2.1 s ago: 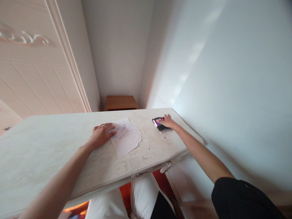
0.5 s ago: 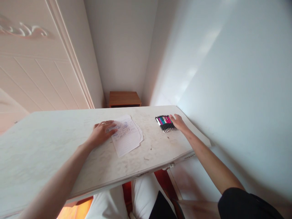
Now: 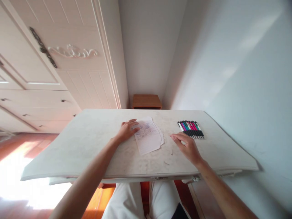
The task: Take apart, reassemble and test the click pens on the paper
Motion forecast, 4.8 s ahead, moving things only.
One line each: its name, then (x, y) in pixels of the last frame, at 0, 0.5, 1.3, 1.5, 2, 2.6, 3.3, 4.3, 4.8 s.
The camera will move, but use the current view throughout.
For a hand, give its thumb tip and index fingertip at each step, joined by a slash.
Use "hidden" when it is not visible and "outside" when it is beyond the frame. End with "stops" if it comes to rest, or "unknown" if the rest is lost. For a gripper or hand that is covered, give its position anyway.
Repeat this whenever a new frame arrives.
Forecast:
left hand: (139, 128)/(139, 124) (137, 126)/(139, 124) (123, 137)/(124, 134) (125, 140)/(127, 138) (123, 144)/(124, 142) (124, 150)/(126, 149) (124, 149)/(125, 148) (125, 151)/(126, 150) (126, 152)/(127, 150)
right hand: (173, 138)/(169, 138) (169, 149)/(166, 149) (173, 156)/(170, 155) (176, 159)/(171, 157) (175, 159)/(171, 158) (175, 156)/(172, 156) (197, 131)/(206, 126) (187, 133)/(193, 124) (192, 129)/(194, 126)

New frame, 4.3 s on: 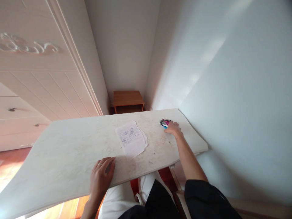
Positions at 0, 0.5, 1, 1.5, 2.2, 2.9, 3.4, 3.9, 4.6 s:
bunch of colored click pens: (166, 125) (167, 123) (157, 125) (84, 142) (61, 152) (66, 151) (70, 150) stops
left hand: (113, 162)/(114, 160) (114, 163)/(116, 161) (113, 166)/(117, 163) (75, 160)/(69, 154) (57, 153)/(55, 147) (65, 154)/(52, 146) (68, 153)/(62, 145) (63, 155)/(63, 146) (60, 157)/(61, 148)
right hand: (166, 131)/(171, 123) (170, 127)/(171, 124) (157, 131)/(158, 129) (83, 147)/(84, 147) (60, 155)/(62, 156) (73, 150)/(73, 149) (78, 150)/(78, 148) (76, 150)/(78, 140) (71, 155)/(76, 145)

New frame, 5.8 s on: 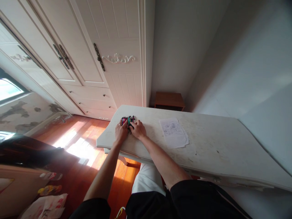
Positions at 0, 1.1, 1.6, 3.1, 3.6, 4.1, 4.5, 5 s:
left hand: (127, 125)/(127, 120) (130, 125)/(127, 120) (126, 123)/(126, 120) (125, 123)/(125, 122) (123, 121)/(126, 123) stops
right hand: (130, 127)/(130, 124) (134, 126)/(134, 123) (135, 126)/(134, 123) (145, 151)/(142, 150) (146, 154)/(141, 152) stops

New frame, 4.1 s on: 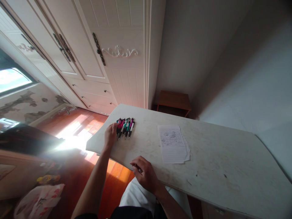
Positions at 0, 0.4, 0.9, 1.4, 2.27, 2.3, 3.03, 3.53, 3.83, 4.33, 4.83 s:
blue click pen: hidden hidden hidden (116, 124) (115, 126) (115, 126) (115, 125) (119, 122) (122, 120) (178, 134) (177, 128)
left hand: (115, 124)/(119, 125) (115, 124)/(119, 125) (114, 124)/(119, 125) (114, 124)/(119, 125) (117, 126)/(118, 125) (117, 126)/(118, 125) (115, 127)/(116, 130) unknown
right hand: (136, 168)/(129, 166) (135, 168)/(129, 166) (136, 168)/(129, 166) (136, 168)/(129, 166) (135, 168)/(129, 167) (135, 169)/(129, 167) (135, 169)/(128, 167) (143, 180)/(137, 178) (170, 179)/(166, 177) (193, 154)/(189, 150) (184, 134)/(180, 138)

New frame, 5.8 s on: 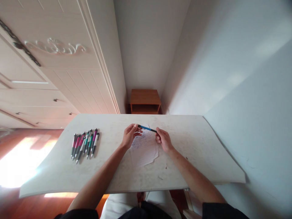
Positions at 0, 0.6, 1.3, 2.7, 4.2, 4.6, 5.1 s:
left hand: (137, 125)/(139, 128) (141, 127)/(141, 126) (141, 127)/(142, 130) (139, 130)/(139, 135) stops

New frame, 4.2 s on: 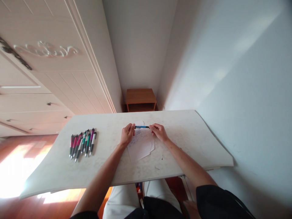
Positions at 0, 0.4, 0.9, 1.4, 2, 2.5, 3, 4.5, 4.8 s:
left hand: (134, 124)/(135, 130) (134, 124)/(135, 131) (134, 124)/(134, 130) (135, 125)/(137, 124) (136, 125)/(137, 127) (134, 124)/(134, 129) (133, 122)/(132, 131) (132, 123)/(133, 129) (135, 125)/(134, 120)

